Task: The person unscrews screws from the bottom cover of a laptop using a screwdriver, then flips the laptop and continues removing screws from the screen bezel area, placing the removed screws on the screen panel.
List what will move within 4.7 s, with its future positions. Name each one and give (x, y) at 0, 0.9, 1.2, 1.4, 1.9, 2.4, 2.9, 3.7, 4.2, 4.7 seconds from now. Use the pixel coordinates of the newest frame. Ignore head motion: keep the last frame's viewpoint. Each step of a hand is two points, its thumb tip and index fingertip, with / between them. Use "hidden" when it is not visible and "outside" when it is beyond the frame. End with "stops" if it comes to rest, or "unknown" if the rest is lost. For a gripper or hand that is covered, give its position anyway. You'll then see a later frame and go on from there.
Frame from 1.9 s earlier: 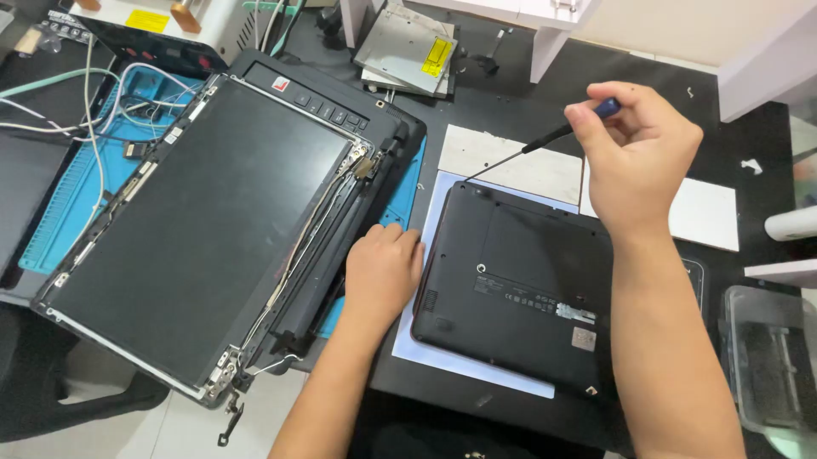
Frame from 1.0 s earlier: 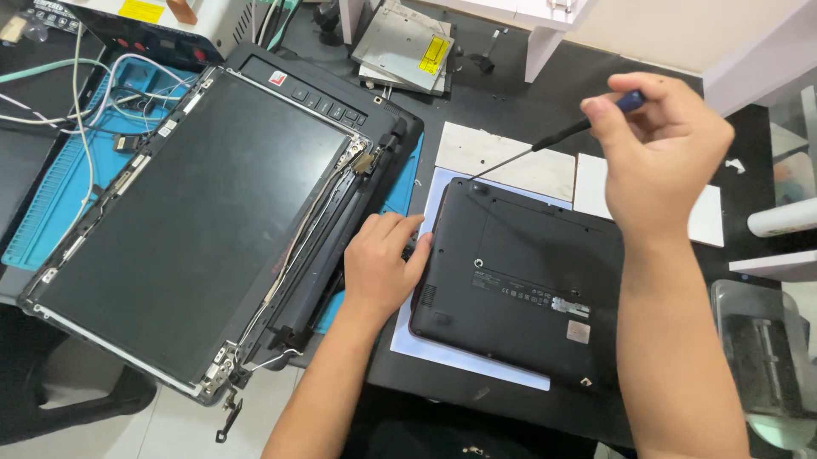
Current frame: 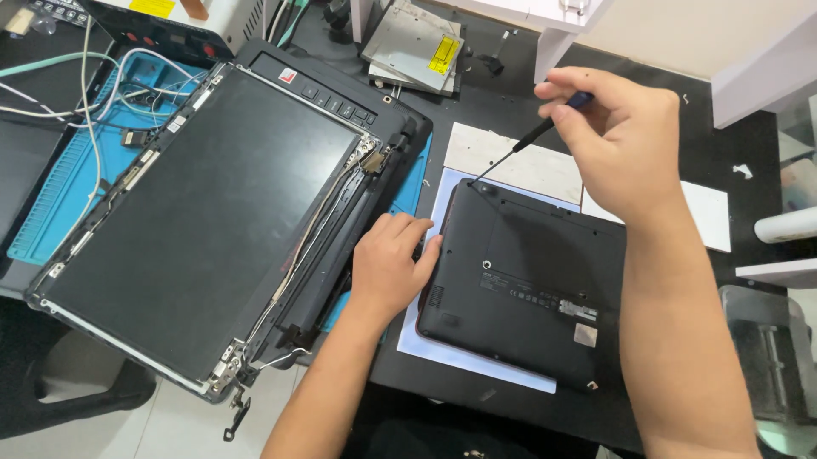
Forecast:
long screwdriver with black and blue handle: (532, 135) (537, 129) (531, 133) (524, 135) (509, 141) (522, 144) (551, 119) (534, 130) stops
left hand: (437, 238)/(430, 225) (435, 239)/(428, 226) (435, 240)/(429, 227) (435, 240)/(428, 227) (438, 241)/(432, 227) (396, 251)/(411, 218) (395, 223)/(395, 212) (402, 223)/(401, 213) (400, 225)/(402, 214) (355, 243)/(382, 211)
right hand: (558, 104)/(551, 74) (572, 94)/(567, 70) (562, 97)/(554, 75) (561, 117)/(527, 91) (511, 130)/(509, 108) (534, 127)/(530, 100) (565, 98)/(582, 59) (552, 112)/(561, 86) (557, 111)/(566, 83) (561, 115)/(567, 86)

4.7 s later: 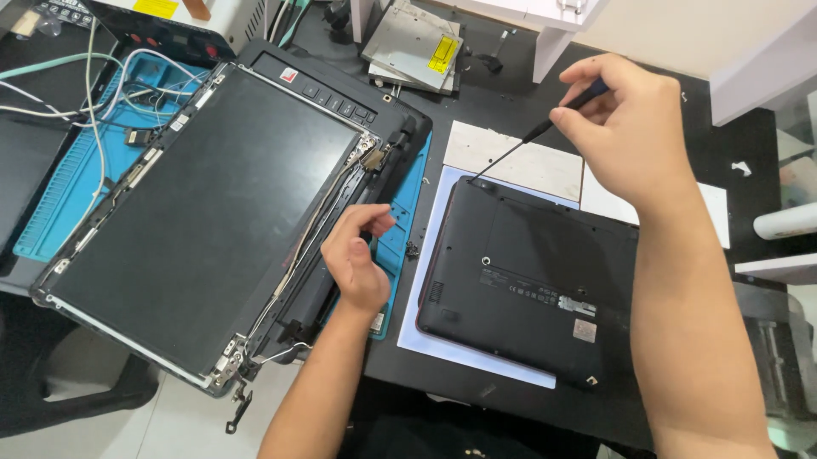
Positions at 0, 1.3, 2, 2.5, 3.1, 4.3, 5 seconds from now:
long screwdriver with black and blue handle: (539, 130) (663, 182) (658, 188) (653, 195) (658, 199) (568, 264) (454, 323)
left hand: (357, 238)/(384, 208) (477, 183)/(481, 174) (477, 188)/(480, 176) (486, 185)/(487, 172) (479, 183)/(475, 173) (404, 269)/(412, 259) (405, 285)/(406, 264)
right hand: (559, 112)/(565, 84) (706, 171)/(738, 139) (699, 179)/(731, 150) (695, 188)/(724, 157) (696, 194)/(728, 163) (602, 292)/(622, 291) (471, 355)/(475, 345)

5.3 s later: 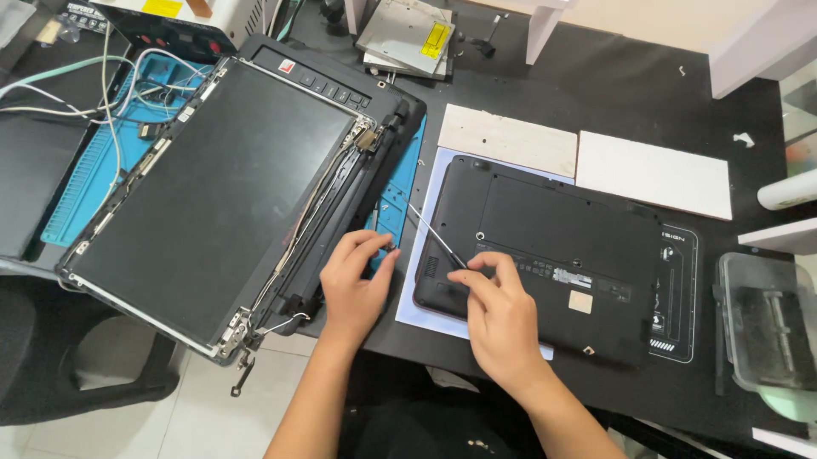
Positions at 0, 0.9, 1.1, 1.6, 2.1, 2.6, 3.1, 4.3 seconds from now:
long screwdriver with black and blue handle: (449, 252) (416, 221) (411, 227) (419, 221) (420, 222) (426, 219) (416, 220) (401, 236)
small dark clump of screws: (389, 247) (411, 260) (411, 263) (411, 263) (413, 261) (416, 257) (417, 252) (416, 265)
left hand: (393, 253)/(386, 236) (409, 266)/(401, 256) (411, 266)/(399, 246) (409, 266)/(391, 238) (407, 266)/(398, 252) (411, 263)/(399, 251) (407, 268)/(399, 253) (404, 268)/(399, 263)
right hand: (472, 291)/(454, 277) (415, 270)/(417, 256) (421, 269)/(419, 257) (416, 273)/(420, 257) (419, 272)/(421, 252) (423, 269)/(428, 253) (418, 264)/(423, 247) (415, 269)/(417, 261)

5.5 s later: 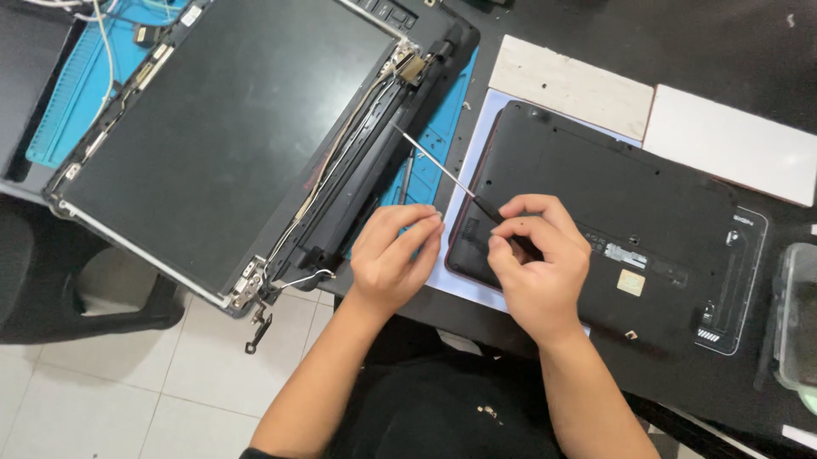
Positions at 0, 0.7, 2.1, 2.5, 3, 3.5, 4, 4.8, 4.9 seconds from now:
long screwdriver with black and blue handle: (472, 195) (582, 235) (720, 262) (703, 263) (720, 262) (753, 237) (799, 119) (756, 109) (751, 104)
tiny black screw: (442, 217) (613, 277) (620, 195) (623, 209) (609, 208) (615, 210) (680, 140) (691, 138) (692, 135)
left hand: (438, 224)/(435, 218) (586, 284)/(611, 265) (609, 198)/(612, 187) (614, 207)/(617, 197) (613, 205)/(615, 196) (609, 208)/(613, 197) (598, 238)/(605, 179) (617, 232)/(620, 174) (636, 205)/(647, 146)
right hand: (497, 236)/(499, 235) (593, 288)/(595, 291) outside/(810, 283) (771, 262)/(779, 272) (810, 264)/(806, 283) outside outside (772, 60)/(800, 72) (802, 52)/(802, 70)

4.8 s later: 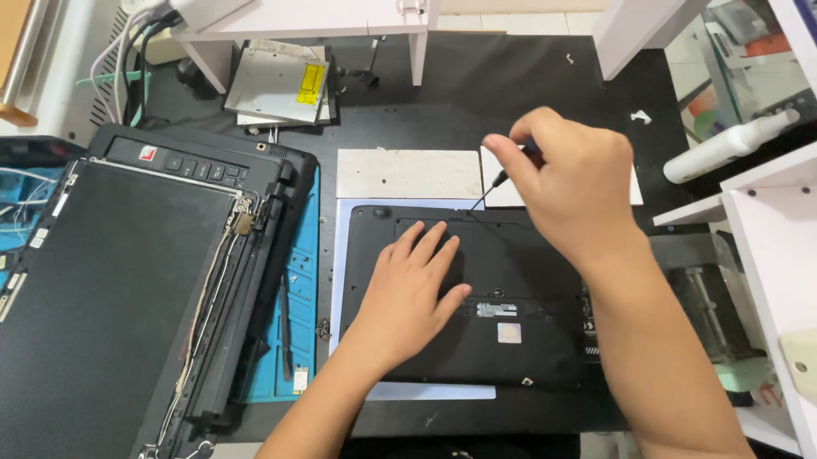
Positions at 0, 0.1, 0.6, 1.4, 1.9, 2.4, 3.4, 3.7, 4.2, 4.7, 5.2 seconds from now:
long screwdriver with black and blue handle: (502, 177) (496, 175) (513, 172) (511, 162) (505, 165) outside (632, 342) (637, 348) (641, 355) (637, 345) (600, 323)
closed black laptop with stickers: (467, 291) (467, 291) (467, 291) (467, 291) (467, 291) (467, 291) (474, 306) (477, 309) (479, 313) (477, 309) (459, 288)
left hand: (467, 292)/(453, 239) (470, 266)/(458, 213) (523, 188)/(525, 162) (511, 180)/(524, 162) (506, 181)/(509, 165) (406, 275)/(393, 231) (403, 308)/(369, 242) (390, 310)/(326, 234) (372, 322)/(337, 253) (372, 319)/(340, 250) (364, 273)/(340, 234)
right hand: (492, 139)/(518, 142) (507, 130)/(519, 140) (519, 145)/(513, 127) (540, 138)/(525, 122) (508, 143)/(514, 120) (744, 200)/(762, 177) (586, 277)/(593, 246) (600, 287)/(617, 245) (612, 304)/(640, 255) (603, 294)/(632, 247) (565, 242)/(572, 223)

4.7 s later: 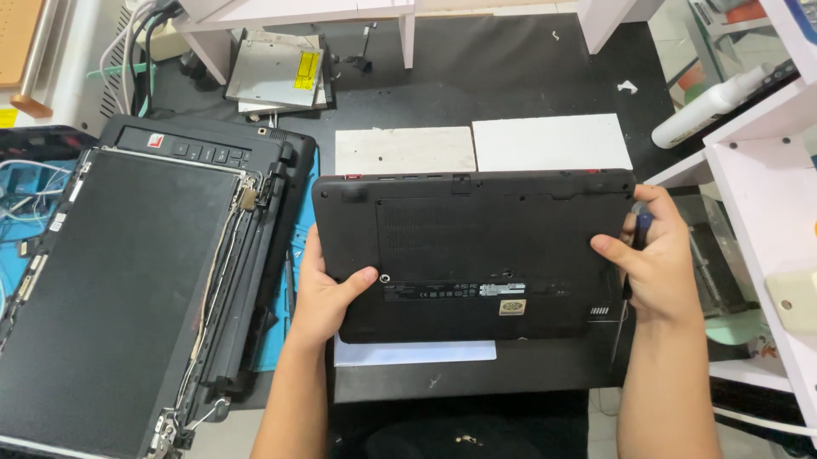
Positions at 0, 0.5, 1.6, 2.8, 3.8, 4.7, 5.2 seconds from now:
long screwdriver with black and blue handle: (628, 286) (596, 278) (613, 265) (647, 309) (631, 295) (663, 121) (645, 117)
closed black laptop with stickers: (475, 260) (459, 250) stops
tiny black screw: hidden hidden hidden (492, 291) (480, 277) (570, 161) (572, 158)
left hand: (376, 271)/(344, 211) (367, 237)/(344, 203) (291, 229)/(289, 238) (481, 293)/(492, 295) (470, 279)/(482, 282) (555, 258)/(543, 197) (554, 257)/(543, 197)
right hand: (594, 239)/(619, 195) (558, 202)/(565, 185) (601, 189)/(598, 192) (815, 331)/(732, 311) (793, 311)/(741, 294) (707, 89)/(733, 77) (670, 87)/(691, 76)

